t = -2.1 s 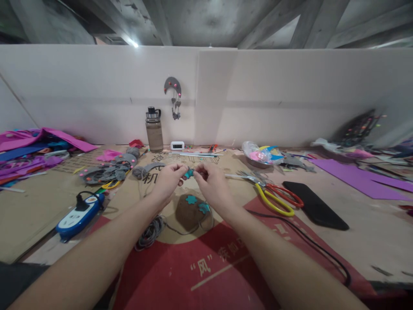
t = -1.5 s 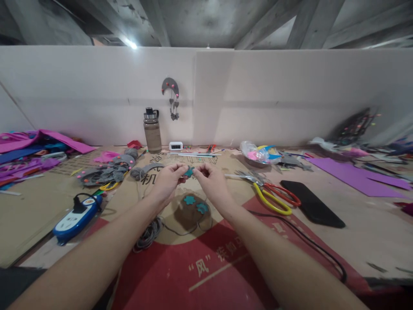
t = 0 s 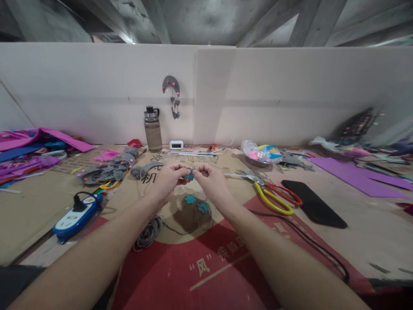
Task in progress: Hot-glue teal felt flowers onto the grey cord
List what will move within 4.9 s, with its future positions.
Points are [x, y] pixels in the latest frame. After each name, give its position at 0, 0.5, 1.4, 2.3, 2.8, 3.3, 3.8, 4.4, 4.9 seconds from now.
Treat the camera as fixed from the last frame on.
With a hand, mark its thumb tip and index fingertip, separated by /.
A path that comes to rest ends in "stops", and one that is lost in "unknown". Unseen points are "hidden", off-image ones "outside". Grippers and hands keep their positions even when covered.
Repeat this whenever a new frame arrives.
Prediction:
left hand: [193, 170]/[192, 172] [192, 165]/[194, 168] [195, 169]/[194, 172] [186, 161]/[189, 169] [192, 167]/[192, 168] [190, 168]/[192, 162] [178, 161]/[174, 172] [192, 168]/[191, 170] [190, 164]/[193, 169]

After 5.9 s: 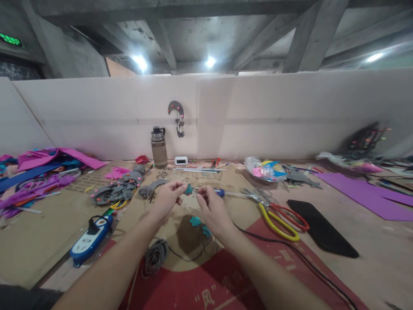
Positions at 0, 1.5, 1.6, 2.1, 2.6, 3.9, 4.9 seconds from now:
teal felt flower on grey cord: [189, 189] [177, 181] [178, 182] [178, 180] [181, 183] [177, 179] [177, 179]
blue hot glue gun: [219, 192] [216, 174] [213, 176] [206, 179] [209, 177] [202, 182] [202, 182]
left hand: [188, 185]/[188, 188] [175, 179]/[175, 181] [176, 179]/[176, 182] [176, 179]/[176, 181] [178, 181]/[178, 183] [174, 177]/[175, 179] [174, 177]/[175, 179]
right hand: [198, 194]/[197, 195] [212, 191]/[211, 184] [209, 191]/[210, 184] [203, 191]/[200, 183] [205, 189]/[204, 182] [201, 194]/[200, 186] [201, 193]/[201, 184]

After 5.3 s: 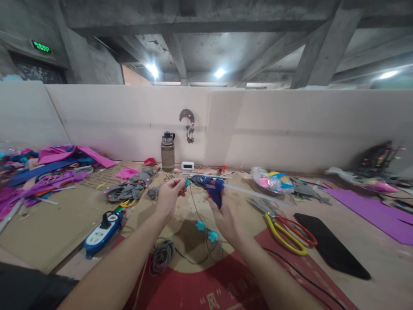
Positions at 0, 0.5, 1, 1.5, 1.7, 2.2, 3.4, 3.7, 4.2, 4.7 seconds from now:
teal felt flower on grey cord: [188, 183] [185, 181] [197, 187] [201, 191] [201, 193] [203, 196] [206, 201] [204, 202] [207, 199] [207, 197]
blue hot glue gun: [212, 186] [221, 189] hidden hidden hidden hidden hidden hidden hidden hidden
left hand: [186, 180]/[186, 183] [184, 179]/[183, 180] [195, 187]/[195, 187] [199, 189]/[199, 190] [201, 190]/[200, 193] [203, 195]/[202, 196] [206, 198]/[205, 199] [205, 198]/[204, 200] [204, 198]/[205, 196] [184, 188]/[181, 192]
right hand: [211, 196]/[210, 187] [218, 196]/[218, 197] [208, 195]/[212, 191] [205, 194]/[205, 194] [206, 193]/[206, 196] [206, 195]/[209, 195] [208, 198]/[208, 201] [206, 198]/[207, 201] [211, 196]/[212, 200] [211, 195]/[214, 200]

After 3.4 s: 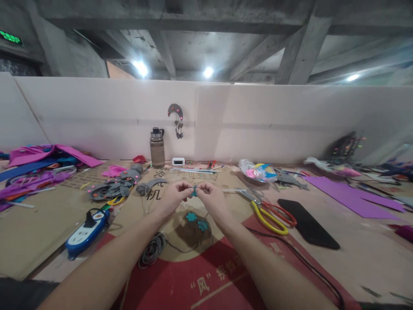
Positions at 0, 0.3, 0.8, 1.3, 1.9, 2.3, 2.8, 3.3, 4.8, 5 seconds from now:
left hand: [195, 189]/[194, 191] [193, 189]/[193, 192] [193, 189]/[194, 188] [173, 182]/[169, 186] [184, 184]/[183, 189] [185, 183]/[183, 184] [179, 180]/[180, 181] [178, 176]/[174, 187] [189, 188]/[189, 189] [191, 190]/[191, 190]

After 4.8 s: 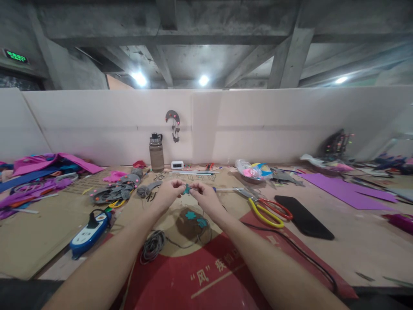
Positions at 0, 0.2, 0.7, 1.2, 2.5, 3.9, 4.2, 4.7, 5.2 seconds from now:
teal felt flower on grey cord: [187, 189] [188, 191] [187, 187] [187, 187] [174, 180] stops
blue hot glue gun: hidden hidden [213, 189] hidden [200, 173] [196, 177] stops
left hand: [187, 187]/[187, 188] [189, 189]/[189, 189] [187, 185]/[187, 186] [186, 184]/[186, 185] [174, 177]/[173, 179] stops
right hand: [190, 190]/[189, 189] [192, 189]/[191, 190] [190, 190]/[190, 187] [196, 183]/[196, 189] [197, 183]/[196, 180] [194, 187]/[192, 178] stops

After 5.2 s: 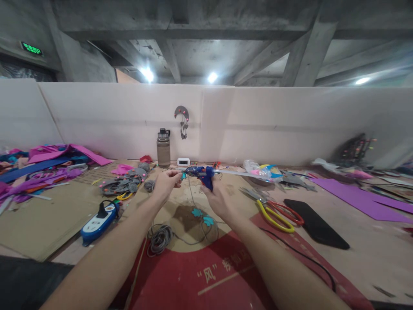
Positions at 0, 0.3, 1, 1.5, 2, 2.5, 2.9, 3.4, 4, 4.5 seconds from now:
teal felt flower on grey cord: [184, 176] [183, 175] [183, 174] [193, 178] [199, 185] [198, 191] [198, 193] [200, 191] [195, 184] [195, 182]
blue hot glue gun: [205, 175] [205, 175] [214, 178] [204, 187] stops
left hand: [184, 173]/[182, 174] [183, 173]/[182, 174] [184, 174]/[180, 173] [193, 177]/[190, 176] [197, 180]/[197, 183] [198, 186]/[195, 190] [198, 189]/[198, 187] [200, 188]/[197, 192] [198, 187]/[196, 182] [199, 184]/[195, 182]
right hand: [202, 185]/[200, 177] [202, 184]/[201, 174] [210, 184]/[209, 184] [207, 179]/[207, 180] [203, 182]/[200, 186] [200, 187]/[193, 188] [200, 187]/[194, 185] [202, 185]/[196, 185] [206, 182]/[203, 186] [204, 181]/[205, 186]

